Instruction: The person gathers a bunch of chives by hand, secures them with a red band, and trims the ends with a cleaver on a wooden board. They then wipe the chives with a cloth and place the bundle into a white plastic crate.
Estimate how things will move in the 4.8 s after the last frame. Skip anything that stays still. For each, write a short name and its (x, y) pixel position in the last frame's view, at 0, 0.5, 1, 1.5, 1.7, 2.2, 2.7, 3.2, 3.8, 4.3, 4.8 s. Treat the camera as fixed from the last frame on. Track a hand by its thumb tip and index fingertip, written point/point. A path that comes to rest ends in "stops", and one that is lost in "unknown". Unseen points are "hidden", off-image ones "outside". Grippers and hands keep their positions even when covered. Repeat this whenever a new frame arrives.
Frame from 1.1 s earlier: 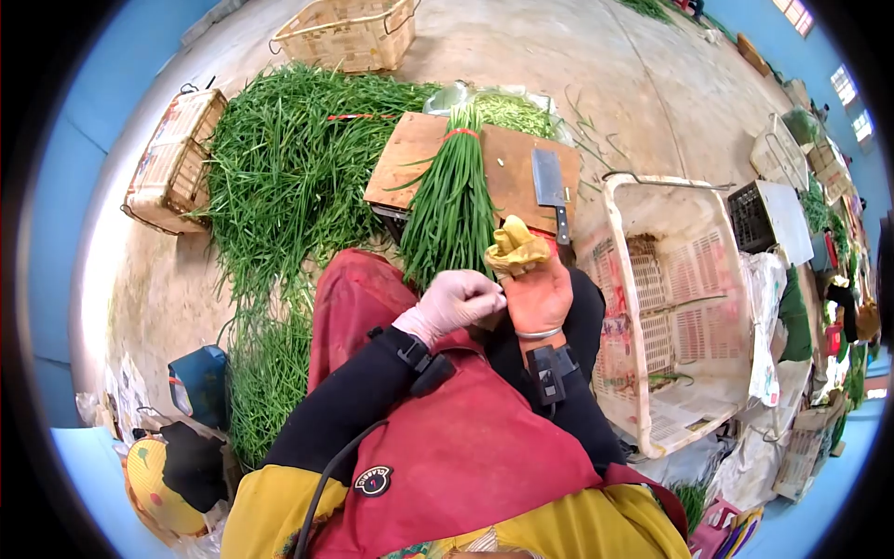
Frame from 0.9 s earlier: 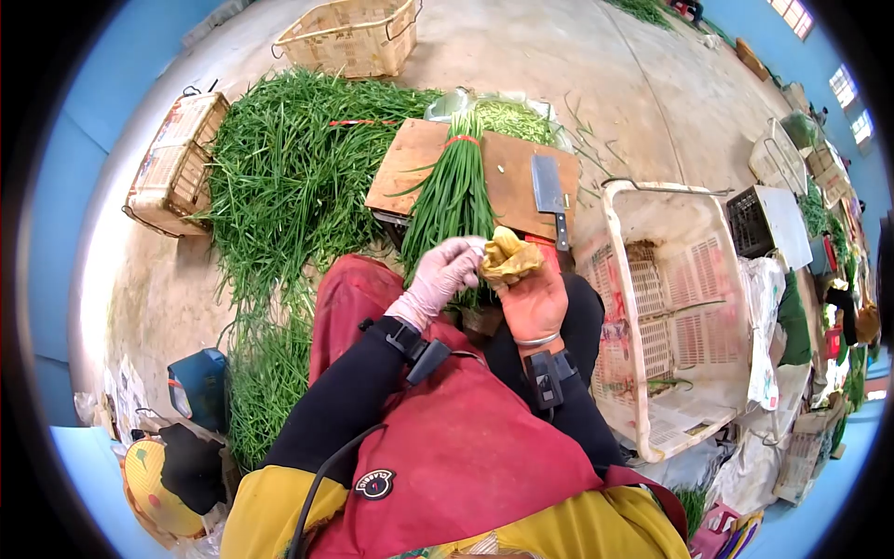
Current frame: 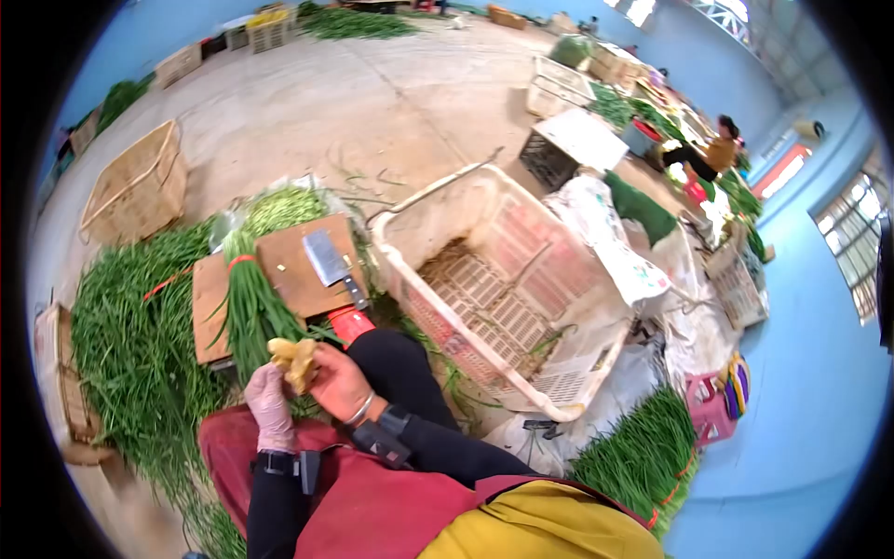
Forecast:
yellow rubber glove: (293, 362) (290, 364) (282, 371) (288, 347) (289, 352) (294, 346) (296, 344) (295, 351) (285, 359) (293, 370) (293, 370)
left hand: (275, 361)/(283, 364) (270, 356)/(284, 354) (262, 359)/(274, 354) (306, 367)/(287, 336) (295, 367)/(290, 346) (303, 372)/(306, 368) (288, 369)/(293, 372) (282, 359)/(289, 357) (273, 356)/(283, 349) (273, 358)/(279, 358) (271, 362)/(280, 358)
right hand: (314, 348)/(303, 340) (305, 351)/(293, 343) (299, 361)/(284, 351) (301, 352)/(287, 334) (300, 356)/(285, 338) (310, 347)/(295, 328) (323, 338)/(302, 324) (318, 343)/(303, 330) (307, 355)/(292, 348) stops

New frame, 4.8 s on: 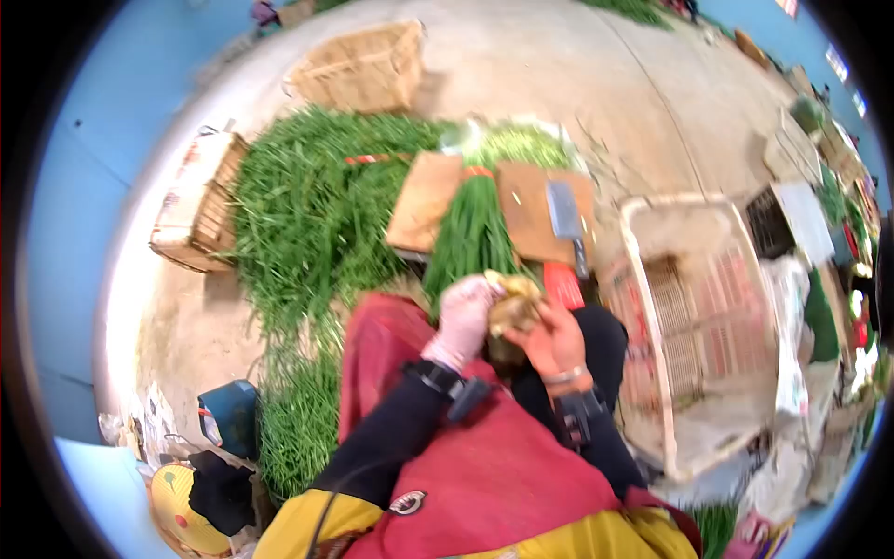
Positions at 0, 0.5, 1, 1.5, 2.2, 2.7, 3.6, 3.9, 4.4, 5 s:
yellow rubber glove: (513, 303) (505, 306) (451, 267) (474, 287) (480, 311) (508, 264) (456, 338) (443, 356) (451, 350) (466, 363)
left hand: (493, 285)/(502, 286) (489, 285)/(499, 288) (428, 255)/(438, 252) (444, 266)/(451, 265) (452, 289)/(458, 287) (426, 290)/(426, 241) (423, 251)/(433, 242) (438, 257)/(449, 249) (445, 263)/(450, 255) (442, 276)/(485, 259)
right hand: (542, 303)/(522, 286) (548, 315)/(522, 291) (592, 309)/(588, 292) (507, 295)/(507, 292) (520, 278)/(518, 264) (529, 309)/(530, 296) (413, 355)/(420, 345) (438, 311)/(447, 312) (442, 320)/(436, 313) (469, 319)/(464, 308)

